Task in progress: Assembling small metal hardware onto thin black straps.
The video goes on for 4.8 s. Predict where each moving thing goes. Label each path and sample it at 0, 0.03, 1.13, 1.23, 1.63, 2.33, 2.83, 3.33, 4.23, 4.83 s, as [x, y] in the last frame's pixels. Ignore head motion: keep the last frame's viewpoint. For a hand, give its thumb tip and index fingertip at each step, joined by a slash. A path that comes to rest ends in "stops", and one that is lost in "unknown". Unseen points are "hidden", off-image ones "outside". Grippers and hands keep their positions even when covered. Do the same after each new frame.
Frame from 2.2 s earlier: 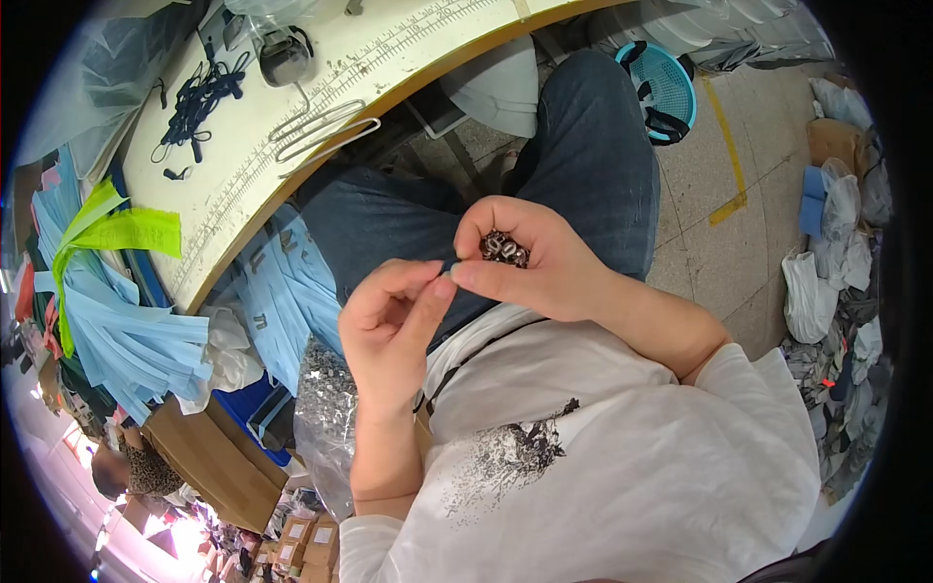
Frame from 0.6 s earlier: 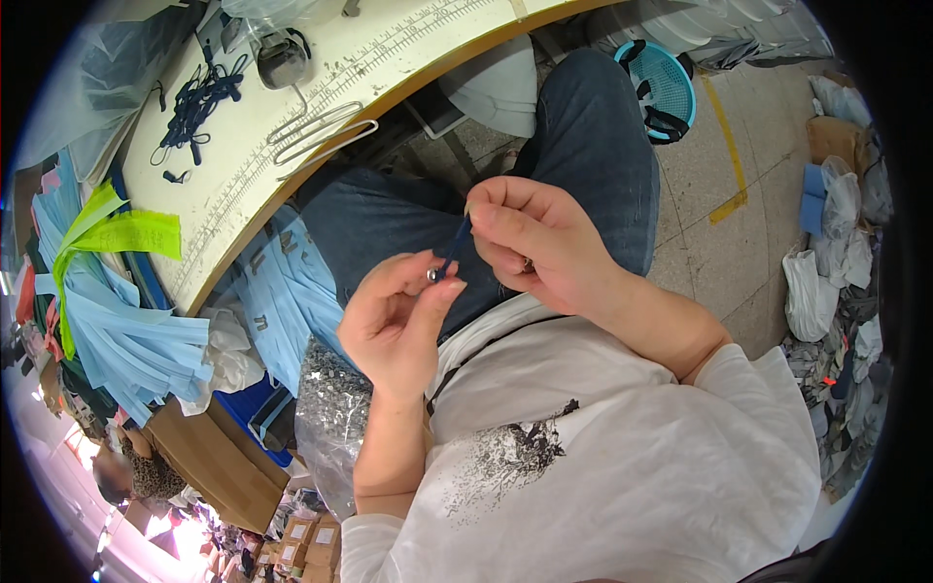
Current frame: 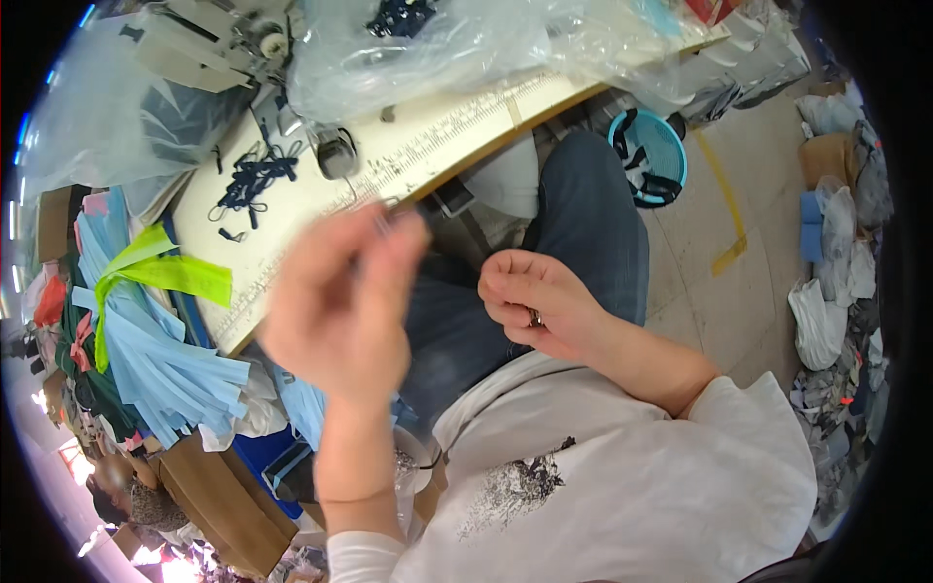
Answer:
handful of small metal zipper sliders: [535, 318] [534, 320] [514, 328] [514, 328] [520, 328] [524, 329] [511, 328] [511, 337] [511, 307] [512, 295]
thin black strap with metal slider: [385, 222] [339, 165] hidden hidden hidden hidden hidden hidden hidden hidden
thin black loop strap: hidden hidden hidden hidden [277, 205] [377, 324] [448, 329] [459, 329] [465, 324] [462, 318]
small metal zipper slider: hidden hidden hidden hidden hidden [478, 316] [480, 311] [477, 321] [470, 322] [456, 329]
left hand: [401, 236]/[372, 213] [369, 169]/[332, 141] [290, 188]/[282, 191] [295, 193]/[286, 197] [276, 215]/[270, 225] [370, 331]/[365, 309] [445, 342]/[434, 317] [453, 334]/[447, 323] [468, 333]/[457, 324] [466, 334]/[451, 325]
right hand: [496, 278]/[494, 287] [497, 279]/[495, 289] [483, 289]/[478, 315] [480, 290]/[476, 315] [486, 291]/[475, 312] [484, 297]/[466, 313] [486, 292]/[471, 322] [482, 302]/[470, 335] [477, 307]/[467, 324] [481, 297]/[477, 309]

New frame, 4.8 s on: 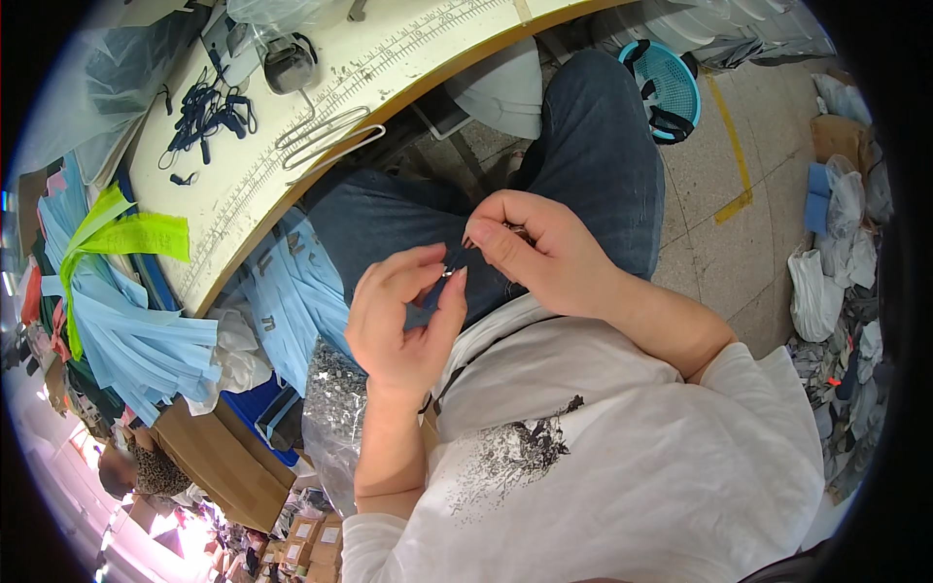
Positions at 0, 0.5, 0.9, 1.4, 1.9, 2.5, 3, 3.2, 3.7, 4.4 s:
handful of small metal zipper sliders: [515, 232] [516, 233] [514, 238] [515, 234] [523, 237] [517, 229] [520, 219] [531, 266] [524, 252] [512, 275]
thin black loop strap: [455, 258] [459, 257] [452, 248] [454, 250] [455, 254] [454, 252] [447, 257] [439, 269] hidden hidden
small metal zipper slider: [448, 271] hidden hidden hidden hidden [445, 257] [426, 277] [424, 282] hidden hidden
left hand: [459, 276]/[441, 267] [458, 288]/[446, 265] [437, 263]/[434, 248] [451, 270]/[439, 259] [453, 271]/[441, 258] [459, 270]/[438, 249] [444, 285]/[426, 262] [444, 295]/[424, 267] outside [257, 125]/[249, 130]
right hand: [478, 233]/[473, 246] [478, 231]/[473, 250] [474, 240]/[469, 248] [473, 240]/[469, 245] [473, 247]/[476, 237] [473, 245]/[468, 239] [488, 221]/[482, 231] [487, 215]/[479, 229] [507, 207]/[490, 234] [479, 238]/[454, 260]

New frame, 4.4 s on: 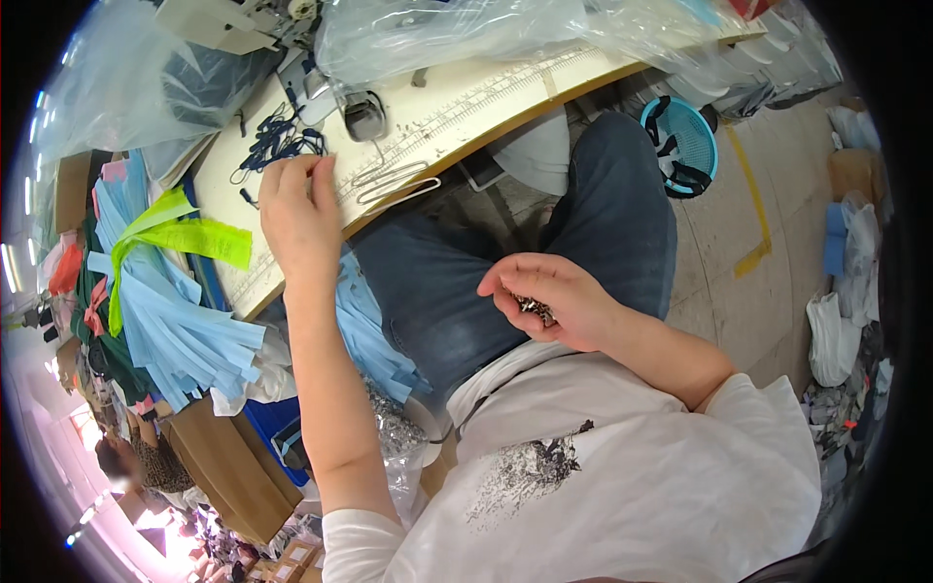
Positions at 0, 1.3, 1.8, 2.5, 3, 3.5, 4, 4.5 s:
handful of small metal zipper sliders: [535, 309] [543, 291] [554, 305] [535, 284] stops
thin black loop strap: [319, 150] [386, 313] [457, 300] [480, 304] [488, 301] stops
small metal zipper slider: hidden [507, 282] [509, 285] [494, 296] [493, 296] [486, 292] stops
left hand: [327, 160]/[318, 163] [392, 317]/[387, 301] [454, 310]/[454, 288] [481, 319]/[469, 306] [485, 316]/[477, 301] [479, 307]/[471, 297] [489, 312]/[480, 301] [481, 312]/[477, 299]
right hand: [509, 276]/[487, 294] [520, 281]/[496, 286] [522, 271]/[494, 281] [507, 287]/[487, 295] stops

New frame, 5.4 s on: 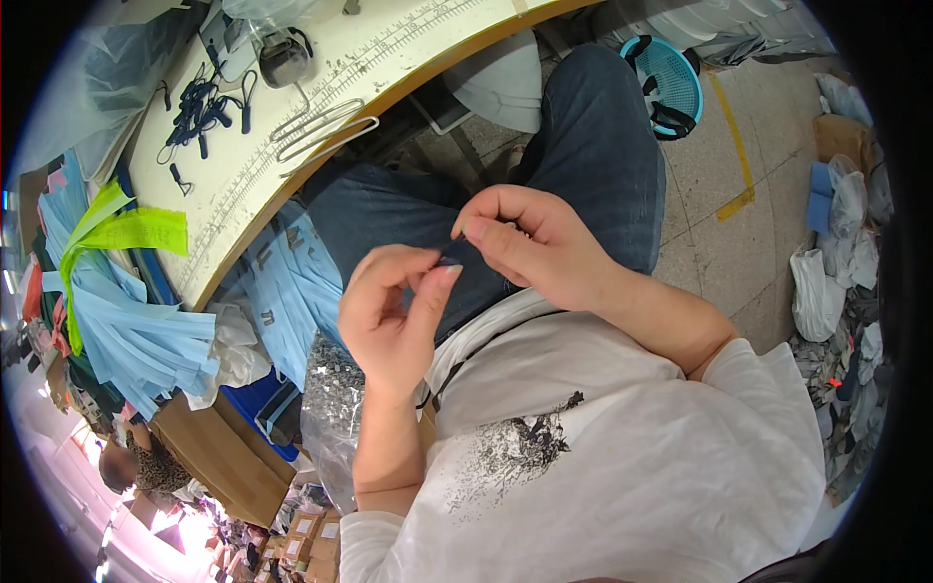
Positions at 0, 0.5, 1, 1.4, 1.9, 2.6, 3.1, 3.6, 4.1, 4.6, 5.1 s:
handful of small metal zipper sliders: [513, 227] [514, 234] [511, 234] [508, 235] [511, 234] [526, 262] [514, 247] [513, 263] [506, 264] [507, 254] [504, 238]
thin black loop strap: [450, 252] [453, 250] [449, 251] [450, 255] [450, 253] [466, 254] [428, 255] hidden hidden hidden hidden
thin black loop strap: [246, 105] [246, 105] [246, 105] [246, 105] [246, 105] [246, 105] [246, 105] [246, 105] [237, 121] [361, 264] [444, 274]
small metal zipper slider: hidden hidden hidden hidden [440, 259] [456, 289] [420, 269] hidden hidden hidden hidden
left hand: [457, 279]/[437, 258] [452, 267]/[439, 254] [452, 262]/[442, 247] [451, 271]/[438, 257] [453, 269]/[433, 247] [464, 303]/[449, 280] [426, 292]/[398, 250] [105, 100]/[114, 76] [243, 145]/[237, 147] [339, 273]/[347, 237] [436, 284]/[429, 263]
right hand: [475, 226]/[462, 239] [470, 245]/[461, 247] [467, 252]/[462, 247] [465, 252]/[459, 248] [469, 251]/[465, 249] [483, 210]/[473, 228] [481, 204]/[474, 236] [488, 225]/[473, 239] [482, 210]/[467, 243] [479, 218]/[449, 247] [485, 253]/[456, 254]

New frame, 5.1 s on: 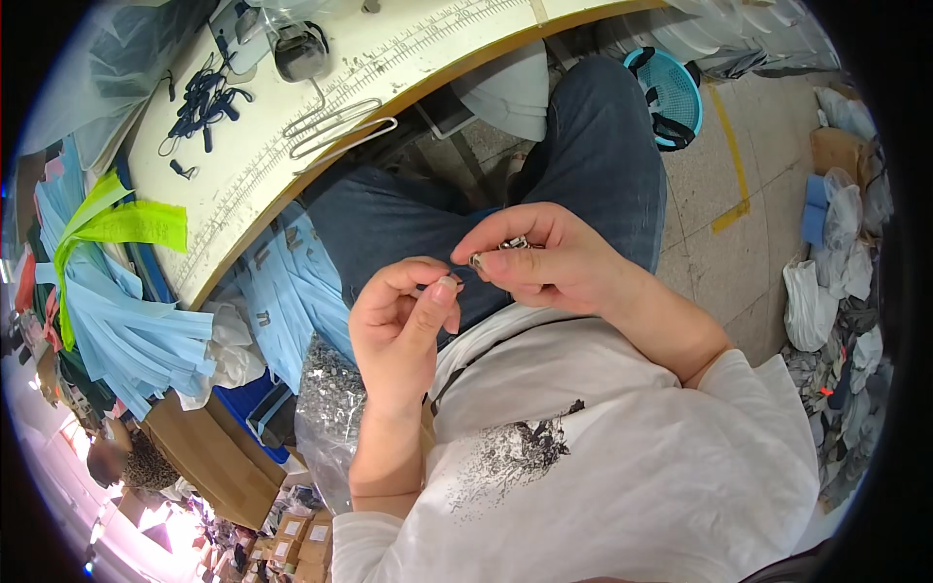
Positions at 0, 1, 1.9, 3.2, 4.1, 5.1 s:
handful of small metal zipper sliders: [515, 245] hidden [509, 242] [522, 230] [513, 237] [520, 226]
thin black loop strap: [453, 280] [456, 273] [460, 260] [466, 248] [453, 249] [462, 248]
small metal zipper slider: [477, 261] hidden [464, 251] hidden hidden [451, 257]
left hand: [444, 290]/[438, 268] [451, 283]/[446, 274] [458, 274]/[451, 262] [458, 268]/[456, 247] [443, 267]/[433, 252] [457, 268]/[435, 248]

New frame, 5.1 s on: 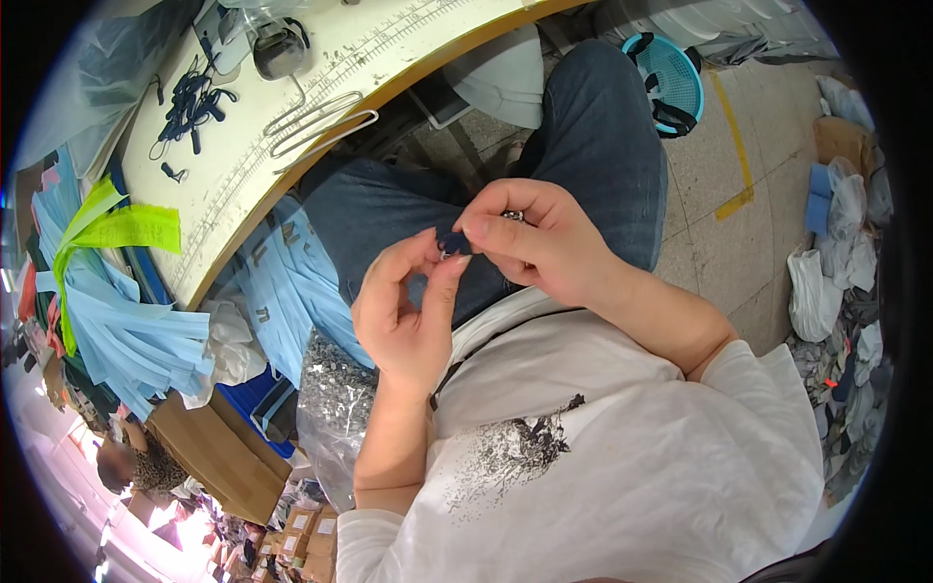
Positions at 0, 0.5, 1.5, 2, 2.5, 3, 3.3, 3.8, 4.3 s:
handful of small metal zipper sliders: [513, 217] [517, 215] [531, 256] [531, 262] hidden hidden hidden hidden [527, 258]
thin black loop strap: [453, 240] [457, 237] [466, 239] [468, 229] [469, 248] [477, 223] [474, 226] [476, 217] [471, 242]
small metal zipper slider: [443, 251] [444, 249] [452, 275] [448, 249] [459, 287] [455, 252] [455, 262] [456, 249] [460, 283]
left hand: [450, 261]/[427, 242] [458, 258]/[439, 235] [463, 290]/[446, 264] [454, 255]/[436, 240] [472, 291]/[450, 276] [470, 263]/[445, 237] [471, 260]/[449, 243] [462, 253]/[441, 233] [471, 287]/[452, 272]
right hand: [479, 225]/[468, 233] [485, 219]/[473, 228] [489, 193]/[473, 213] [492, 193]/[475, 211] [485, 198]/[471, 225] [507, 178]/[487, 199] [505, 180]/[483, 199] [508, 175]/[485, 194] [491, 188]/[473, 215]

